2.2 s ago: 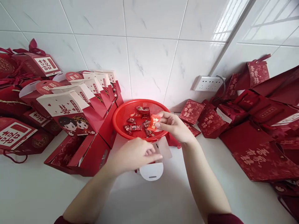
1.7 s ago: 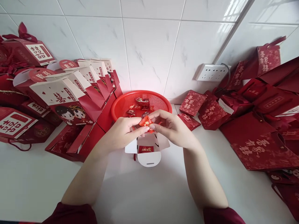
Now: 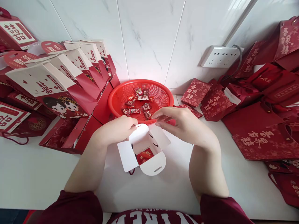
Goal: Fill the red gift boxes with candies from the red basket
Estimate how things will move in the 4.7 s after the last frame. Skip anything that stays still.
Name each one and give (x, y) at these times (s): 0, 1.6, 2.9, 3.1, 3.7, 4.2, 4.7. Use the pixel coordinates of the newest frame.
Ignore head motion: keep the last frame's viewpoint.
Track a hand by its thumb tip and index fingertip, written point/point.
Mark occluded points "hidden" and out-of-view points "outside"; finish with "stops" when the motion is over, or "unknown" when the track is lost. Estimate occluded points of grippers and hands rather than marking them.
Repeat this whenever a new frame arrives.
red gift box with gold emblem and cord handle: (144, 149) (142, 148) (142, 148) (140, 147) (142, 142) stops
red wrapped candy with cartoon face: hidden hidden (132, 99) (130, 96) (155, 119) (148, 117) (146, 125)
left hand: (139, 128)/(131, 133) (136, 128)/(137, 129) (137, 127)/(141, 125) (137, 127)/(141, 125) (150, 115)/(153, 119) (150, 120)/(146, 124) (144, 127)/(143, 127)
right hand: (160, 123)/(152, 121) (136, 98)/(137, 96) (132, 105)/(132, 104) (132, 98)/(128, 99) (156, 125)/(153, 106) (155, 122)/(151, 115) (155, 128)/(146, 124)

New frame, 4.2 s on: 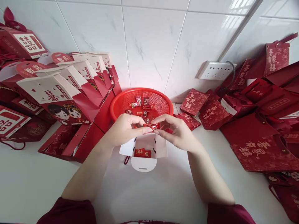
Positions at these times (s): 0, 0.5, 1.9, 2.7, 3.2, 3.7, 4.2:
red gift box with gold emblem and cord handle: (143, 151) (143, 151) (144, 159) (145, 159) (146, 157) stops
red wrapped candy with cartoon face: (150, 126) (148, 134) (141, 156) (141, 156) hidden hidden hidden
left hand: (152, 129)/(147, 133) (145, 136)/(144, 135) (134, 142)/(126, 147) (139, 140)/(131, 142) (141, 142)/(131, 147) (144, 158)/(141, 155) (152, 179)/(147, 154)
right hand: (157, 132)/(153, 124) (156, 138)/(148, 133) (162, 148)/(158, 143) (157, 190)/(145, 157) (155, 152)/(152, 146) (171, 150)/(163, 146) (153, 154)/(163, 155)

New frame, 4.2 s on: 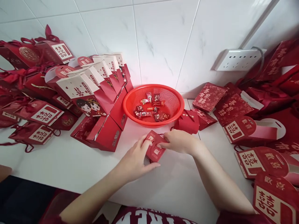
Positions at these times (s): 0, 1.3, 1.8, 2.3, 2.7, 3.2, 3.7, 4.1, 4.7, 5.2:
red gift box with gold emblem and cord handle: (155, 146) (216, 138) stops
red gift box with rounded flaps and cord handle: (187, 122) (187, 122) (187, 122) (187, 122) (187, 120) (186, 125) (174, 150) (175, 142) (173, 147) (162, 147)
left hand: (158, 166)/(155, 144) (85, 127)/(85, 122) (76, 121)/(81, 116) (129, 138)/(140, 136) (165, 119)/(164, 119) (163, 124)/(163, 124) (171, 135)/(167, 134) (173, 124)/(172, 123) (169, 119)/(161, 130) (163, 118)/(154, 129)
right hand: (160, 144)/(171, 147) (171, 142)/(170, 139) (172, 141)/(170, 137) (225, 115)/(222, 117) (188, 128)/(189, 115) (194, 122)/(190, 126) (178, 127)/(190, 135) (179, 117)/(181, 125) (173, 114)/(182, 128) (168, 130)/(165, 126)

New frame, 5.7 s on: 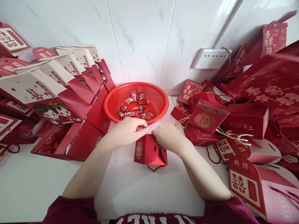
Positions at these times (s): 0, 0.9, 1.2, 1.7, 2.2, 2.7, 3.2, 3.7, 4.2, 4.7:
red gift box with rounded flaps and cord handle: (150, 150) (149, 156) (148, 155) (147, 153) (144, 157) (146, 147) (145, 151) (151, 154) stops
red wrapped candy with dark print: hidden hidden hidden hidden hidden hidden hidden hidden (140, 108) (145, 113)
left hand: (150, 129)/(145, 133) (141, 138)/(149, 135) (138, 142)/(138, 141) (142, 140)/(134, 144) (136, 142)/(132, 147) (136, 139)/(134, 144) (138, 140)/(135, 139) (137, 133)/(132, 134) (137, 135)/(134, 134) (142, 114)/(140, 116)

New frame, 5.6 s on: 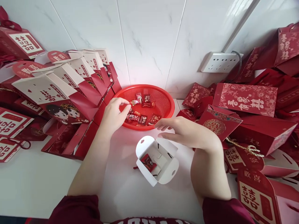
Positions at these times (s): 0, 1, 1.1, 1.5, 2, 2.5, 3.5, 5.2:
red and gold wrapped candy: (135, 102) (137, 104) (138, 104) (139, 103) (146, 118) (159, 147) (155, 158) (155, 158)
left hand: (129, 106)/(129, 104) (140, 104)/(139, 103) (140, 105)/(139, 104) (142, 103)/(139, 101) unknown
right hand: (161, 134)/(155, 132) (171, 119)/(171, 119) (171, 119)/(171, 120) (171, 120)/(171, 120) (171, 119)/(170, 118) (173, 118)/(173, 117) (163, 110)/(160, 112) (146, 101)/(147, 99)

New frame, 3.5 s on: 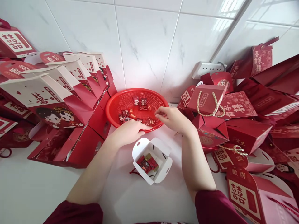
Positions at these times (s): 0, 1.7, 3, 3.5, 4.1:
small orange-red wrapped candy: hidden hidden (149, 137) (158, 160) (158, 160)
left hand: (144, 131)/(154, 129) (138, 132)/(141, 131) (140, 131)/(143, 131) (146, 149)/(142, 149) (148, 158)/(161, 141)
right hand: (159, 114)/(157, 116) (142, 105)/(143, 103) (153, 140)/(153, 141) (178, 169)/(170, 157) (172, 159)/(162, 155)

